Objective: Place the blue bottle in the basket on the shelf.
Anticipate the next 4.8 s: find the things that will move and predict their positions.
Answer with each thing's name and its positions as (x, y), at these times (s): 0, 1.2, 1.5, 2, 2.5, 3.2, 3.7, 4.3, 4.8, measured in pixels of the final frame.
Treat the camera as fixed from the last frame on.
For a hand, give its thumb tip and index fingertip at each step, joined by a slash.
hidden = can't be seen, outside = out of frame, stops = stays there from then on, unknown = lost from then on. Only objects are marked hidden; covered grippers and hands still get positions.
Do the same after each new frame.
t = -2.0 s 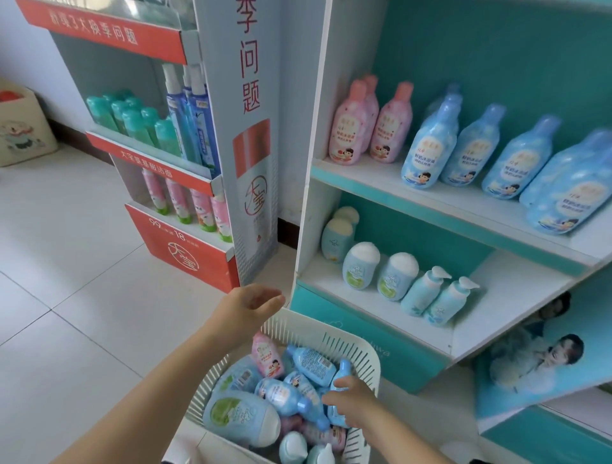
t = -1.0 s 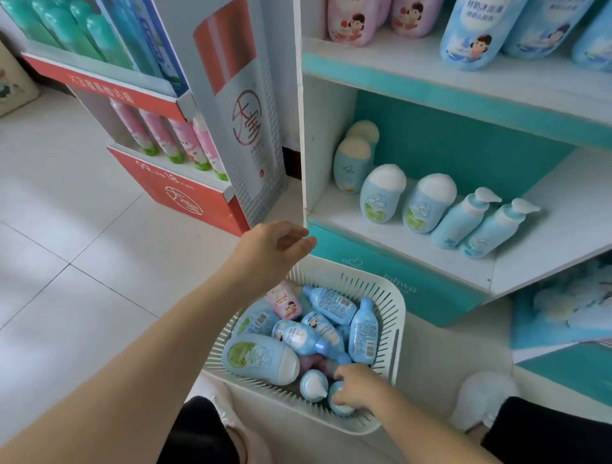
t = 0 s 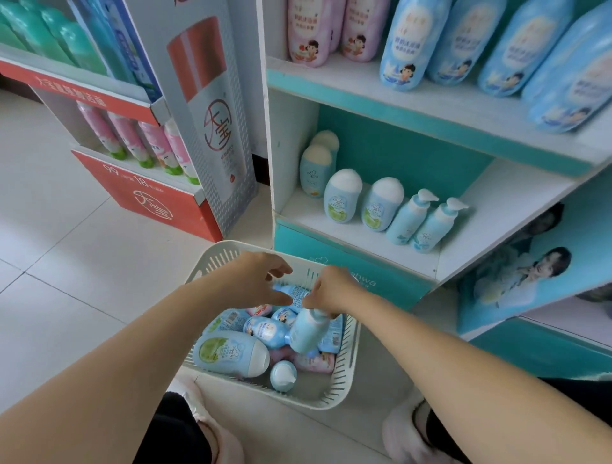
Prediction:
light teal pump bottle: (309, 328) (403, 250) (439, 237) (443, 241) (431, 247) stops
light teal pump bottle: (283, 376) (283, 376) (283, 376) (283, 376) (283, 376) (283, 376) (283, 376) (281, 372) (285, 356)
left hand: (292, 300)/(291, 268) (375, 267)/(367, 215) (381, 256)/(376, 221) (388, 250)/(382, 221) (383, 255)/(378, 226) (276, 278)/(275, 249) (242, 283)/(244, 261) (242, 279)/(247, 257) (255, 286)/(260, 267)
right hand: (307, 303)/(323, 304) (384, 247)/(400, 234) (419, 236)/(440, 232) (423, 239)/(446, 239) (417, 250)/(446, 255) (326, 283)/(352, 270) (277, 341)/(293, 325) (272, 376)/(288, 327) (292, 341)/(293, 338)

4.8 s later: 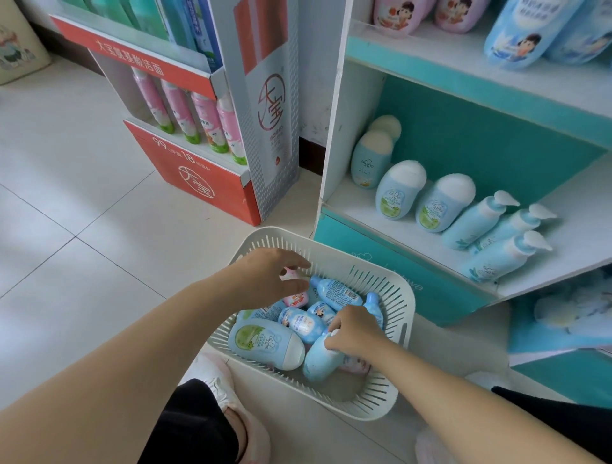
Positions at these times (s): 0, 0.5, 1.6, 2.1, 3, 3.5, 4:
light teal pump bottle: (323, 356) (354, 287) (452, 237) (496, 221) (492, 236) (493, 241) (493, 241)
left hand: (308, 283)/(312, 262) (343, 321)/(339, 275) (451, 261)/(425, 229) (428, 238)/(406, 205) (415, 241)/(403, 216) (406, 240)/(393, 213) (309, 248)/(301, 221)
right hand: (335, 342)/(334, 338) (382, 277)/(372, 274) (449, 213)/(452, 210) (476, 218)/(485, 205) (483, 230)/(490, 212) (459, 217)/(471, 191) (359, 271)/(357, 239)

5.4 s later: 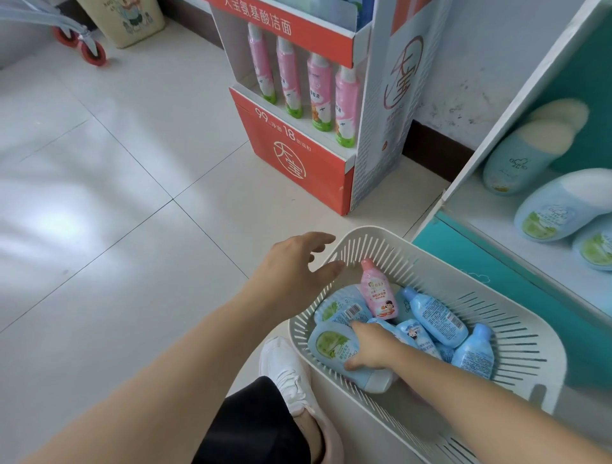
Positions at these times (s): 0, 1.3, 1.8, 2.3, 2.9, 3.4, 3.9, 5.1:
oval pale blue bottle with white cap and green label: (348, 355) (487, 287) (564, 251) (604, 250) (581, 254) (580, 253) (595, 260) (595, 260)
slim blue bottle with barcode label: (352, 314) (352, 314) (352, 314) (352, 314) (352, 314) (352, 314) (352, 314) (333, 333)
left hand: (344, 257)/(335, 229) (503, 342)/(491, 275) (606, 302)/(571, 233) outside/(585, 196) (538, 235)/(520, 203) (543, 236)/(522, 203) (496, 235)/(479, 203) (329, 243)/(325, 222)
right hand: (341, 367)/(351, 335) (523, 333)/(517, 284) outside outside outside outside (515, 271)/(516, 225) (341, 344)/(333, 307)

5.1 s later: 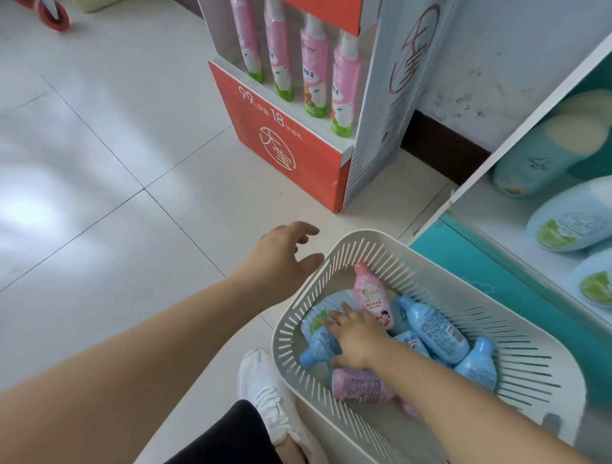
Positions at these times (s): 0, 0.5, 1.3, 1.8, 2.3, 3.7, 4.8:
oval pale blue bottle with white cap and green label: (325, 314) (320, 320) (319, 328) (338, 314) (442, 334) (606, 245) (571, 230)
left hand: (323, 252)/(318, 225) (294, 303)/(322, 254) (297, 297)/(324, 250) (297, 305)/(324, 254) (420, 350)/(443, 257) (593, 280)/(578, 208) (531, 243)/(523, 191)
right hand: (331, 360)/(323, 316) (319, 325)/(328, 281) (327, 325)/(337, 295) (340, 316)/(354, 291) (427, 334)/(442, 324) outside (594, 229)/outside

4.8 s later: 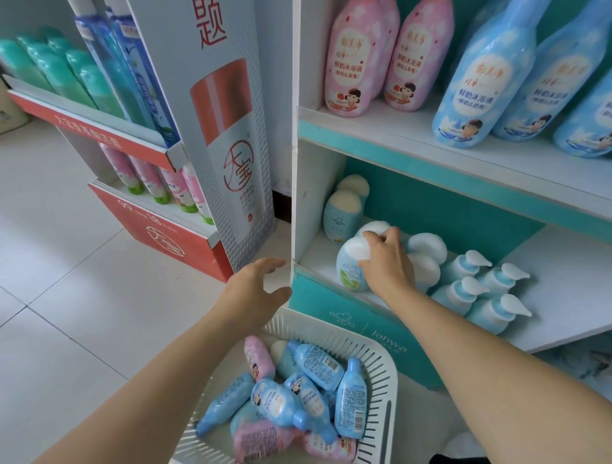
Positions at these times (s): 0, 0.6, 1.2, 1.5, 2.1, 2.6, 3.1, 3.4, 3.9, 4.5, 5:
blue bottle with cartoon label: (285, 407) (285, 407) (278, 405) (273, 404) (264, 408) (272, 352) (355, 255) (514, 134) outside outside outside
left hand: (290, 282)/(287, 251) (247, 293)/(243, 263) (192, 327)/(191, 299) (192, 326)/(192, 297) (218, 332)/(228, 306) (253, 382)/(267, 324) (379, 300)/(323, 244) (587, 220)/(462, 99) (591, 53)/outside outside outside
right hand: (362, 260)/(366, 234) (329, 272)/(317, 250) (269, 407)/(277, 372) (277, 424)/(274, 379) (265, 416)/(271, 395) (274, 363)/(268, 333) (354, 268)/(363, 226) (496, 162)/(523, 90) outside outside outside

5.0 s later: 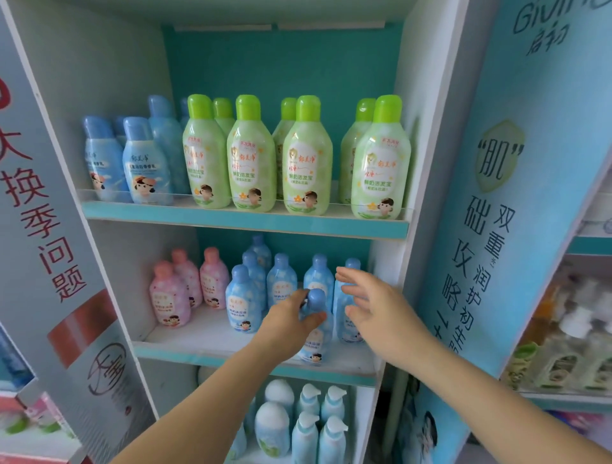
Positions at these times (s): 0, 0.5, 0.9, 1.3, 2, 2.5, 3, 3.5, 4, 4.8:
blue bottle with cartoon label: (313, 330) (349, 333) (360, 335) stops
blue bottle with cartoon label: (281, 281) (281, 281) (281, 281) (281, 281) (282, 288) (306, 306) (320, 305) (323, 299) stops
blue bottle with cartoon label: (243, 300) (243, 300) (243, 300) (243, 300) (243, 300) (245, 302) (244, 300) (289, 316) (320, 326) (321, 324)
left hand: (324, 310)/(315, 294) (363, 313)/(343, 293) (367, 317)/(352, 295) (266, 286)/(258, 272) (247, 277)/(249, 257) (237, 281)/(249, 259) (244, 275)/(248, 255) (291, 282)/(280, 287) (331, 301)/(325, 288) outside
right hand: (349, 301)/(334, 264) (391, 316)/(371, 292) (382, 328)/(359, 302) (315, 310)/(301, 282) (281, 272)/(274, 263) (299, 284)/(293, 276) (314, 286)/(309, 268) (318, 260)/(313, 235) (341, 264)/(327, 239) outside

